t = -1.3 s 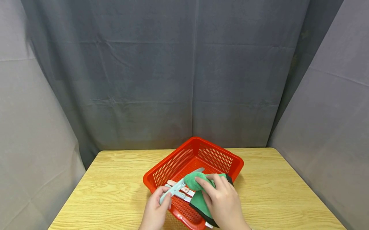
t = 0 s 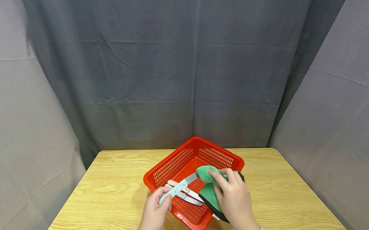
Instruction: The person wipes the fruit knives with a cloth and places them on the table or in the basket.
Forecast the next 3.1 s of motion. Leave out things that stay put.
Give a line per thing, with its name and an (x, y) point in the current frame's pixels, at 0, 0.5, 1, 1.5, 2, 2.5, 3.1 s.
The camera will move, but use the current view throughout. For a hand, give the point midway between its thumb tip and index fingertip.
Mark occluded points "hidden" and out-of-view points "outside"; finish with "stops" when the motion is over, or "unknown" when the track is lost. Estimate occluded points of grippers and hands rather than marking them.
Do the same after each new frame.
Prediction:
green cloth with black trim: (210, 190) (214, 187) (206, 192) (200, 195) (203, 194) (211, 190) (219, 188)
right hand: (216, 175) (221, 172) (213, 177) (205, 181) (210, 179) (218, 175) (226, 170)

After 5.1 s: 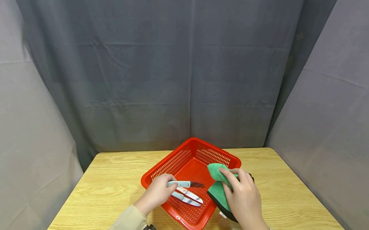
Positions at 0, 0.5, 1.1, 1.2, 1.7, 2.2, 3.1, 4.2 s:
mint-handled fruit knife: (185, 184) (185, 188) (184, 189) (183, 189) (183, 195) stops
green cloth with black trim: (220, 190) (220, 190) (219, 190) (219, 190) (219, 190) (219, 190) (228, 193) (252, 201)
left hand: (183, 184) (184, 186) (182, 185) (181, 185) (181, 185) (182, 183) (177, 176) (163, 179)
right hand: (226, 174) (226, 174) (226, 174) (226, 174) (225, 175) (226, 175) (234, 177) (252, 184)

